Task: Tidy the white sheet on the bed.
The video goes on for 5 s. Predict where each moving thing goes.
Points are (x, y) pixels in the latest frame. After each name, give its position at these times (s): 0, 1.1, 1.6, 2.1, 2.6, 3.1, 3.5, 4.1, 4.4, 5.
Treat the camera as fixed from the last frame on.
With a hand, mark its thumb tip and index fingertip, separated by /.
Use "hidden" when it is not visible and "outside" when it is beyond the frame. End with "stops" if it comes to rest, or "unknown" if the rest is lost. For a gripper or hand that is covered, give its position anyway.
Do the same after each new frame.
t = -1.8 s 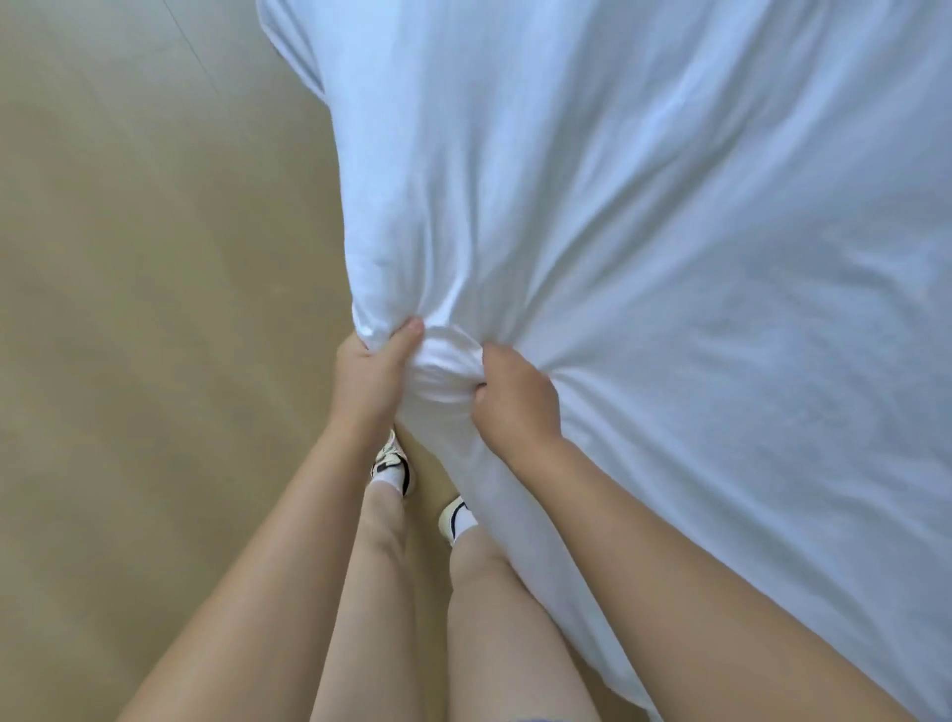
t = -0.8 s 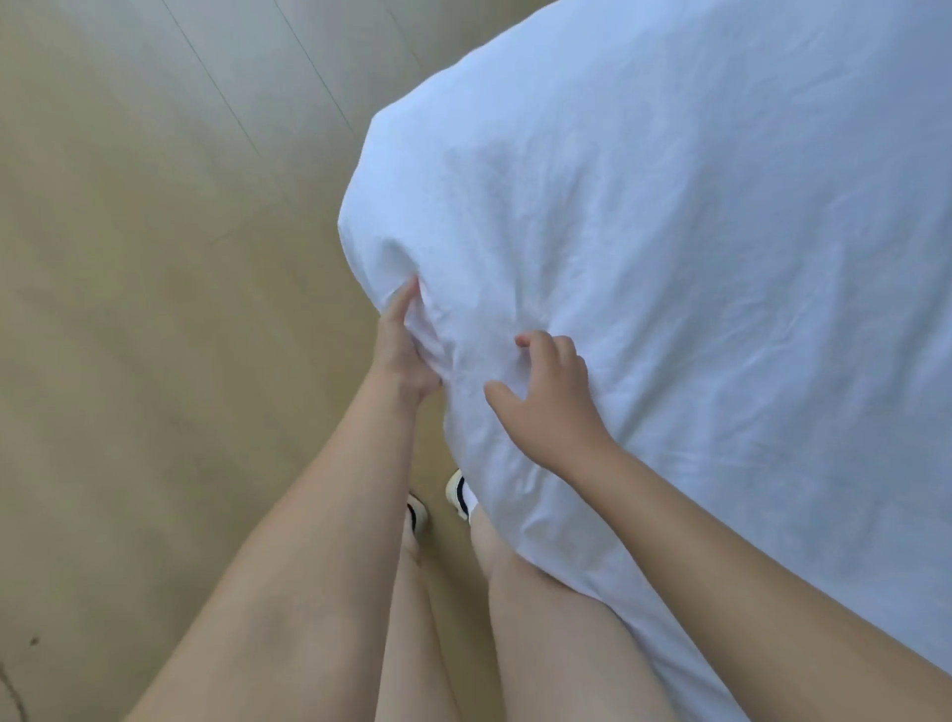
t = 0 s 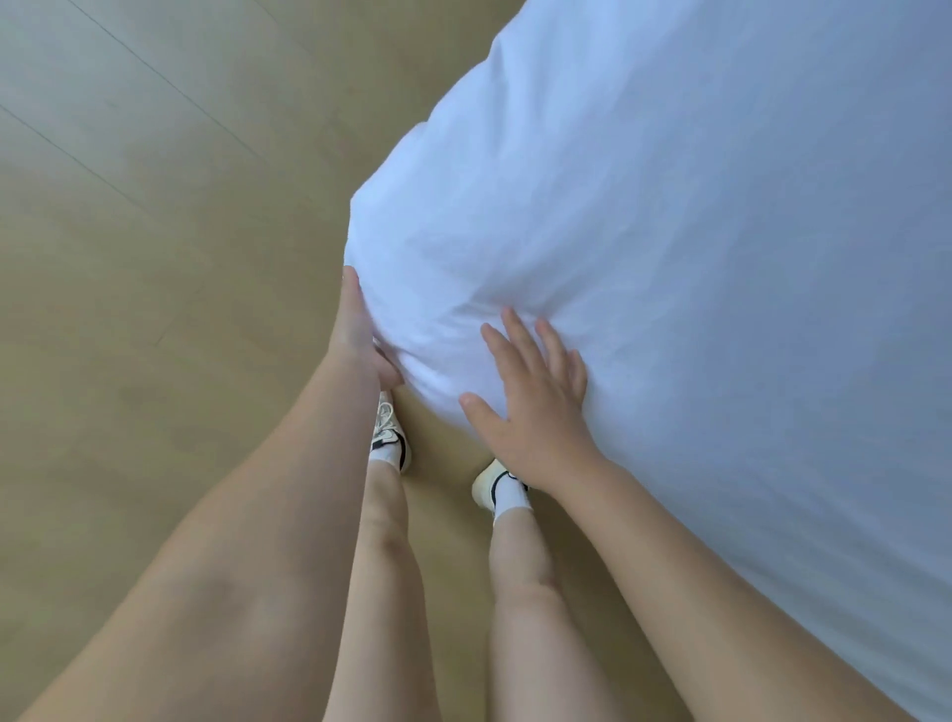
white bed sheet: (692, 283) (670, 247) (686, 231) (740, 158) outside outside outside outside outside outside
left hand: (364, 250)/(413, 284) (298, 103)/(276, 96) (493, 159)/(473, 180) (518, 30)/(483, 83) outside outside outside outside outside outside
right hand: (464, 388)/(481, 319) (465, 348)/(497, 288) (462, 334)/(489, 275) (521, 202)/(562, 148) outside outside outside outside outside outside

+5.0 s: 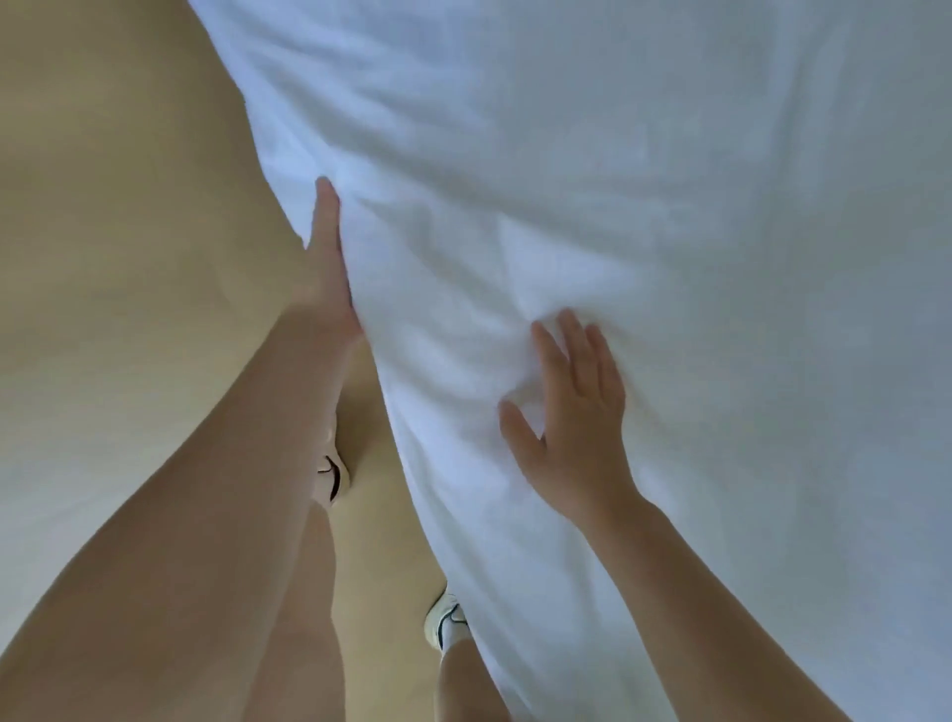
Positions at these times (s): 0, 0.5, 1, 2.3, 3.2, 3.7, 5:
white bed sheet: (669, 283) (579, 50) outside outside outside outside outside
left hand: (328, 186)/(387, 207) outside outside outside outside outside outside
right hand: (507, 395)/(537, 323) (404, 212)/(437, 160) outside outside outside outside outside

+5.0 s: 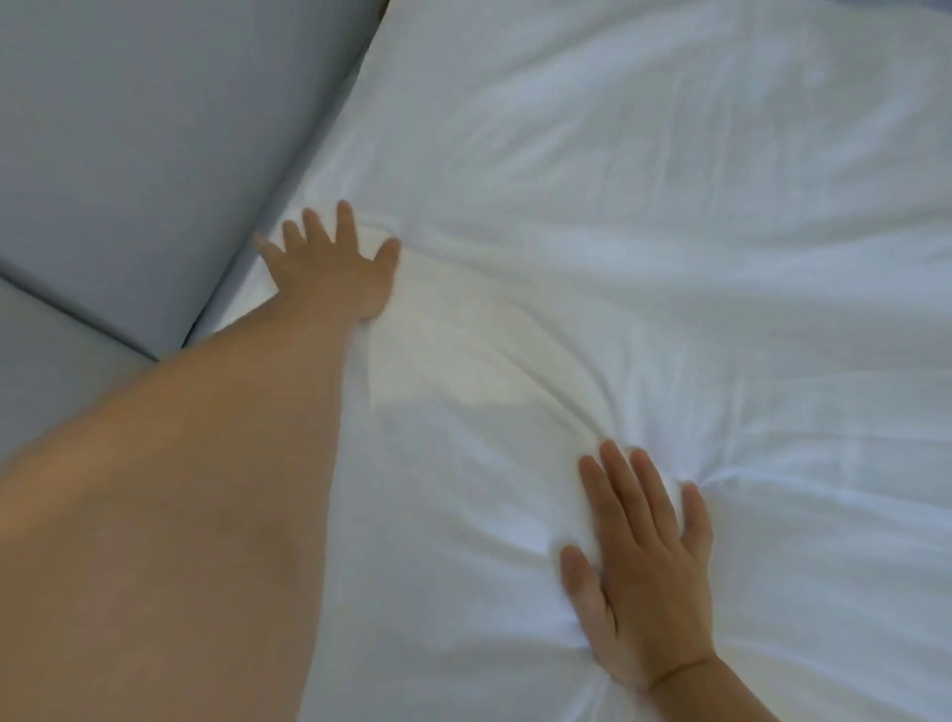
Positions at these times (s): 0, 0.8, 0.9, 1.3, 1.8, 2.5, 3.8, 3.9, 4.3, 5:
white bed sheet: (640, 327) (662, 637) outside outside outside outside outside outside outside outside
left hand: (391, 245)/(346, 205) outside/(457, 648) outside outside unknown
right hand: (570, 524)/(590, 453) outside outside outside outside unknown

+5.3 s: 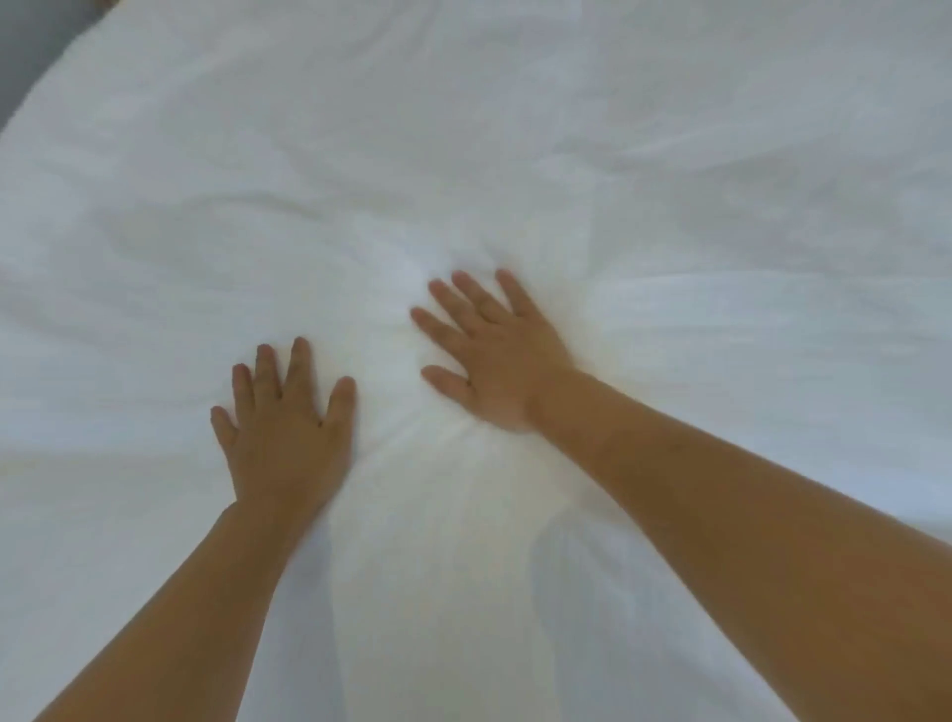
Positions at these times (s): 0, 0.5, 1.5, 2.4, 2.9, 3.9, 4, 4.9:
white bed sheet: (491, 447) (589, 344) (546, 325) (891, 482) outside outside outside outside
left hand: (343, 381)/(299, 338) (533, 268)/(466, 233) (505, 253)/(466, 205) outside unknown
right hand: (429, 363)/(417, 299) (602, 185)/(612, 119) (563, 143)/(585, 99) outside outside unknown

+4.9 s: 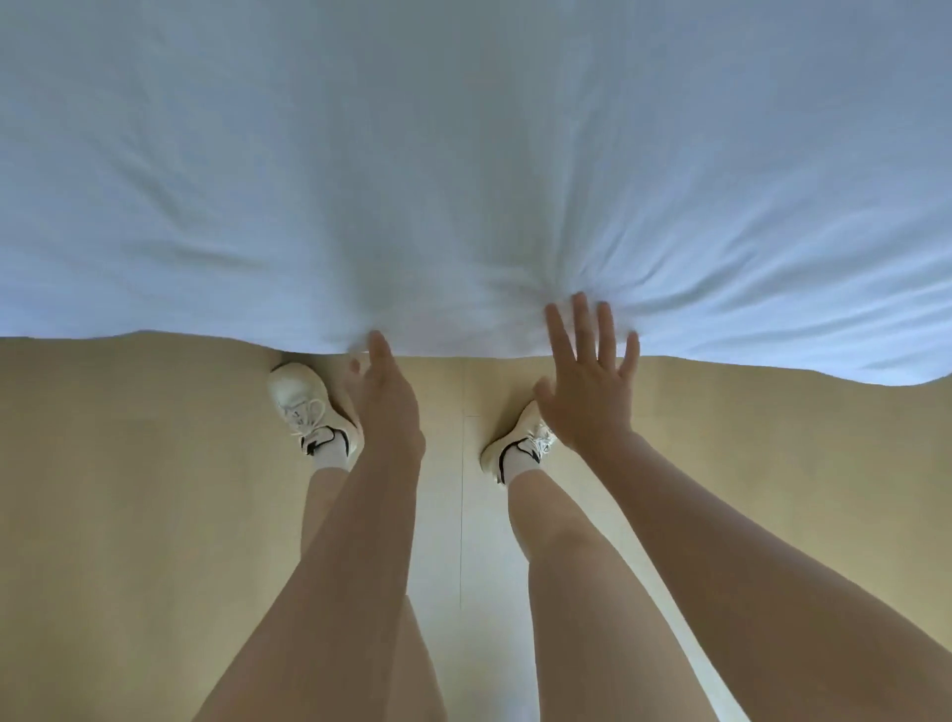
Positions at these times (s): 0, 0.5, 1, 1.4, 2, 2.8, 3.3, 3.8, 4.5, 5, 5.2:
white bed sheet: (476, 164) (482, 184) (584, 184) (616, 181) (809, 35) outside outside outside outside outside outside
left hand: (373, 329)/(370, 356) (428, 350)/(450, 367) (554, 302)/(562, 305) (618, 329)/(604, 321) (844, 265)/(850, 217) outside outside outside outside outside outside
right hand: (547, 378)/(551, 304) (569, 379)/(573, 309) (672, 320)/(658, 314) (687, 332)/(656, 313) (912, 250)/(948, 201) outside outside outside outside outside outside

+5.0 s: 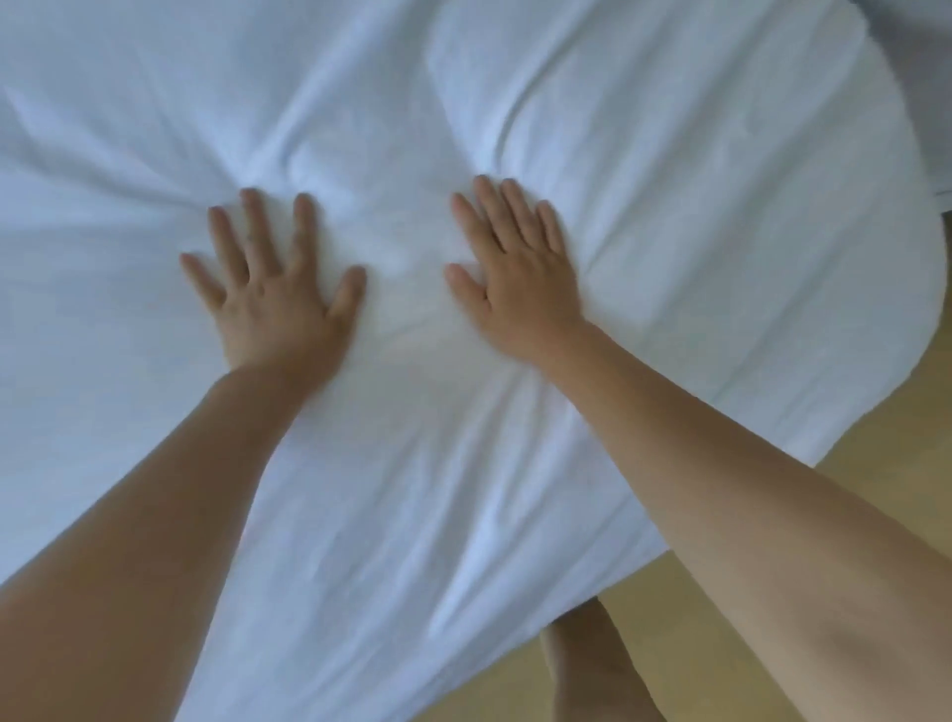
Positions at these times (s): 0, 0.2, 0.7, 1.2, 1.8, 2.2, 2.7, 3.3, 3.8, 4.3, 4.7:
white bed sheet: (387, 313) (524, 255) (734, 227) (726, 193) (679, 109) (780, 109) (839, 118) (770, 162) (853, 153) (841, 154) (829, 115)
left hand: (357, 266)/(298, 193) (675, 314)/(632, 235) (858, 367)/(863, 303) (836, 325)/(831, 269) (885, 194)/(861, 121) (879, 185)/(846, 120) (910, 219)/(873, 167) (902, 257)/(860, 248) (941, 317)/(890, 295) (911, 304)/(858, 285) (887, 233)/(848, 204)
right hand: (451, 269)/(459, 208) (715, 276)/(740, 225) (897, 327)/(851, 354) (912, 343)/(918, 344) (881, 159)/(828, 208) (888, 192)/(912, 208) (924, 184)/outside (874, 291)/(879, 320) (929, 322)/(948, 330) (858, 310)/(859, 338) (866, 259)/(842, 271)

